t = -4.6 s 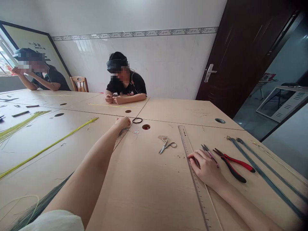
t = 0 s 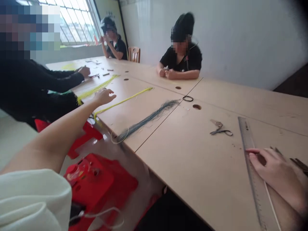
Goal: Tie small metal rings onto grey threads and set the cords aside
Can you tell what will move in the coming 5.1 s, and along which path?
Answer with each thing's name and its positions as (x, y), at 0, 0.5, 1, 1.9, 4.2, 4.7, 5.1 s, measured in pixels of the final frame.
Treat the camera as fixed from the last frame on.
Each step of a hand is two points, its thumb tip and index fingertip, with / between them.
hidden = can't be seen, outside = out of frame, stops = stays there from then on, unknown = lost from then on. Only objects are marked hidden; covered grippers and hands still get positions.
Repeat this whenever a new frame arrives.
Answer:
left hand: (117, 96)/(114, 94) (168, 93)/(167, 92) (180, 97)/(179, 96) unknown
right hand: (252, 154)/(250, 151) (247, 152)/(245, 151) (250, 152)/(243, 150) (250, 152)/(245, 151) (251, 156)/(241, 155) (224, 168)/(214, 163) (221, 167)/(213, 164)

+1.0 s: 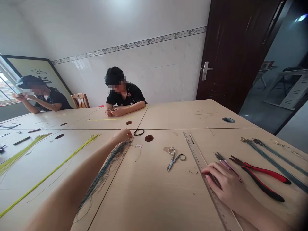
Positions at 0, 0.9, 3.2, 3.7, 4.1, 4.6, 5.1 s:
right hand: (207, 176)/(203, 176) (207, 176)/(204, 176) (207, 200)/(201, 197) outside outside outside outside

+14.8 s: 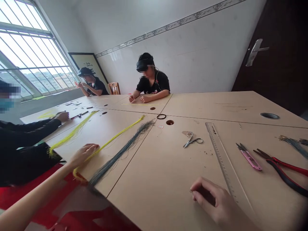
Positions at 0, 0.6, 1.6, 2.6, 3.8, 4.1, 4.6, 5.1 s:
bundle of yellow cords: (110, 141) (110, 145) (123, 132) stops
single grey thread: hidden hidden hidden (220, 198) (224, 203) (222, 205) (221, 205) (220, 201)
small metal ring: hidden hidden hidden (224, 184) (225, 186) (224, 191) (226, 193) (227, 182)
left hand: (98, 143)/(98, 146) (99, 156)/(94, 160) (222, 174)/(221, 177) (220, 179)/(219, 187) (224, 185)/(219, 192) (225, 188)/(221, 195) (225, 189)/(223, 196) (229, 187)/(229, 197)
right hand: (194, 191)/(195, 199) (193, 192)/(194, 196) (224, 175)/(219, 176) (228, 184)/(225, 190) (228, 187)/(225, 192) (227, 191)/(226, 198) (231, 195)/(231, 204) (233, 186)/(235, 195)

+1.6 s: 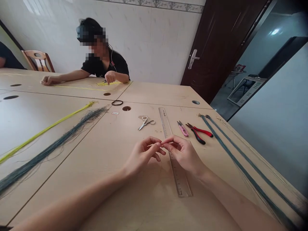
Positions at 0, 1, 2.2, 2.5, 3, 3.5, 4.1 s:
small metal ring: hidden (163, 150) (163, 151) (163, 155) (163, 157) (165, 148) hidden
left hand: (162, 143)/(162, 146) (160, 147)/(159, 153) (163, 151)/(159, 157) (163, 153)/(160, 159) (163, 154)/(162, 159) (166, 151)/(166, 159) (164, 150)/(162, 156)
right hand: (163, 143)/(161, 145) (165, 149)/(163, 154) (165, 151)/(163, 155) (164, 155)/(163, 160) (167, 156)/(166, 162) (169, 149)/(169, 155) (172, 146)/(173, 149)

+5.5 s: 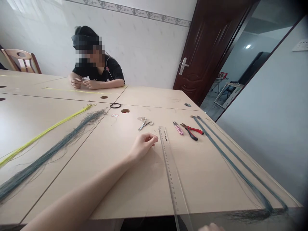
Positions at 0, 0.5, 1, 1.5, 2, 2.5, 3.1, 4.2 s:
clear plastic ruler: hidden (240, 135) (213, 141) (197, 142) (183, 145) stops
left hand: (158, 138)/(157, 143) (159, 139)/(157, 144) (160, 140)/(160, 144) (161, 145)/(159, 152) (159, 153)/(161, 155) (160, 154)/(163, 156) (160, 154)/(162, 156) (160, 155)/(160, 159)

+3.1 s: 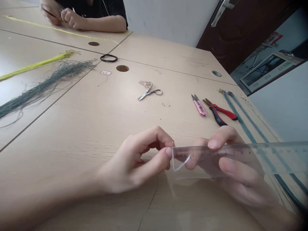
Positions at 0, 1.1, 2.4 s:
small metal ring: (174, 143) (174, 148) (175, 149)
left hand: (169, 151)/(172, 158) (169, 154)/(168, 163) (170, 156)/(169, 164)
right hand: (220, 160)/(220, 154) (220, 158)/(214, 152) (219, 161)/(212, 155)

